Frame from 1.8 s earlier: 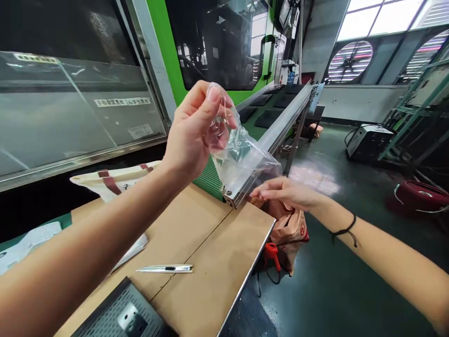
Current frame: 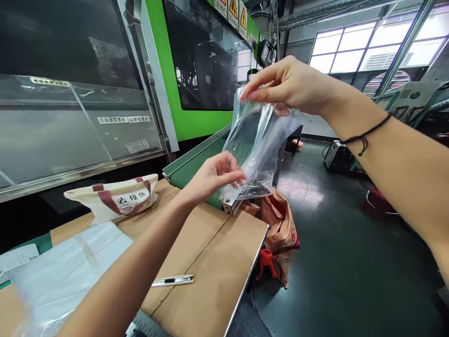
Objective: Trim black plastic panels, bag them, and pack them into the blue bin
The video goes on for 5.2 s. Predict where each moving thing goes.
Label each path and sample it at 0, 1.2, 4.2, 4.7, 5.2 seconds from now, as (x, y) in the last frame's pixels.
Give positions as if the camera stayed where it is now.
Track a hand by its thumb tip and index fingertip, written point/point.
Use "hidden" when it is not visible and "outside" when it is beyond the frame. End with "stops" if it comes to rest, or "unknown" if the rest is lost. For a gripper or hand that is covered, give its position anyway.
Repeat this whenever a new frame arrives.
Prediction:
clear plastic bag: (258, 145) (207, 159) hidden hidden hidden
black slotted plastic panel: (146, 327) (146, 327) (146, 327) outside outside
left hand: (250, 172)/(239, 173) (168, 152)/(166, 160) (69, 311)/(79, 312) (86, 288)/(77, 296) (93, 280)/(88, 287)
right hand: (244, 101)/(237, 101) (238, 140)/(238, 141) unknown

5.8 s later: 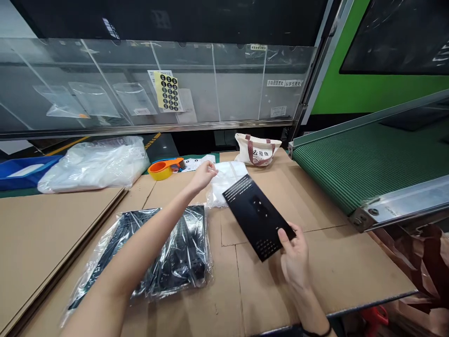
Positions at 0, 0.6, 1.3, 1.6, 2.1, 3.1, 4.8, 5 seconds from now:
black slotted plastic panel: (257, 216) (253, 231) (246, 234) (252, 215) (253, 205) (208, 220) (146, 287) (146, 324)
clear plastic bag: (216, 185) (230, 198) (225, 205) (246, 201) (251, 205) (197, 227) (132, 299) (135, 331)
left hand: (217, 173)/(216, 171) (241, 196)/(239, 189) (246, 207)/(243, 210) (263, 224)/(259, 225) (265, 269)/(257, 275) outside/(187, 291) (117, 289)/(126, 292) (127, 281)/(123, 298)
right hand: (276, 229)/(277, 225) (271, 240)/(270, 235) (262, 243)/(263, 236) (264, 235)/(267, 226) (274, 224)/(276, 217) (228, 243)/(231, 228) outside unknown

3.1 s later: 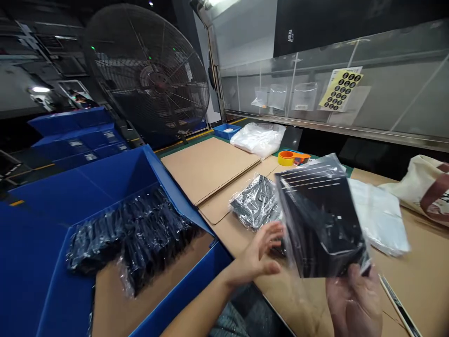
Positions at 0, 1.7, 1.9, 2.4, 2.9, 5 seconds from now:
black slotted plastic panel: (323, 221) (266, 222) (253, 239) (246, 220) (256, 186) hidden
clear plastic bag: (319, 219) (264, 223) (253, 239) (245, 223) (252, 187) hidden
left hand: (292, 294)/(292, 253) (254, 211)/(255, 216) (258, 211)/(253, 218) (270, 221)/(268, 227) (245, 170)/(248, 177) unknown
right hand: (351, 258)/(359, 250) (299, 290)/(289, 282) unknown

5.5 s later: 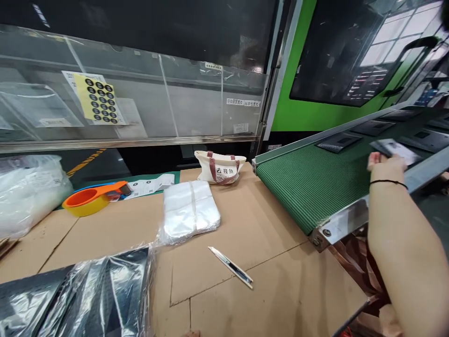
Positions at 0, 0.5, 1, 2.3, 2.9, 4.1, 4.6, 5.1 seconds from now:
black slotted plastic panel: (394, 152) (313, 168) (225, 291) (193, 336) (195, 319) outside outside outside
right hand: (400, 140)/(385, 135) (307, 200)/(312, 191) outside/(221, 329) (257, 280)/(246, 280) (263, 278)/(241, 282) (233, 319)/(248, 281) outside/(245, 274) (239, 324)/(253, 273)

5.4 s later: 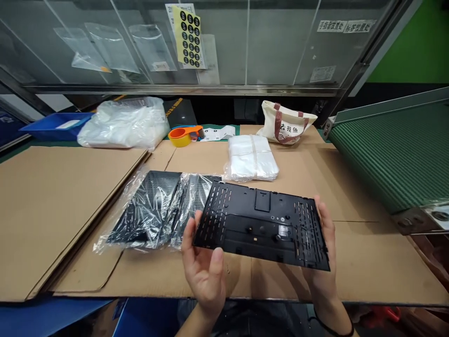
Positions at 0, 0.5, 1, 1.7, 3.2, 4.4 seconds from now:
black slotted plastic panel: (261, 225) (252, 225) (279, 208) (305, 201) (280, 189) (261, 235)
left hand: (215, 245)/(189, 221) (227, 243)/(191, 219) (218, 211)/(221, 186) (240, 172)/(240, 176) (249, 166)/(245, 167) (248, 170)/(238, 174)
right hand: (307, 237)/(322, 205) (288, 236)/(293, 206) (297, 234)/(292, 229) (310, 232)/(304, 227) (291, 217)/(285, 214) (297, 254)/(289, 252)

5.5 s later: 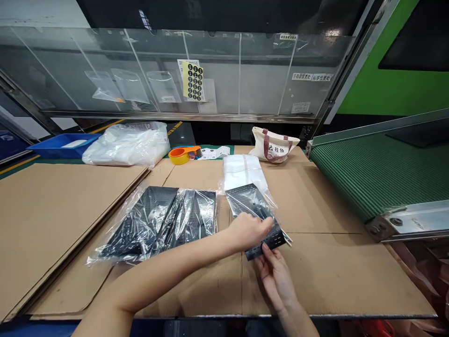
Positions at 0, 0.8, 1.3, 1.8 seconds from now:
black slotted plastic panel: (255, 218) (243, 205) (249, 201) (236, 213)
left hand: (265, 227)/(263, 228) (254, 256)/(250, 266) (252, 269)/(254, 280) (231, 230)/(228, 210)
right hand: (263, 244)/(266, 242) (264, 245)/(253, 230) (267, 240)/(258, 224) (253, 255)/(247, 230)

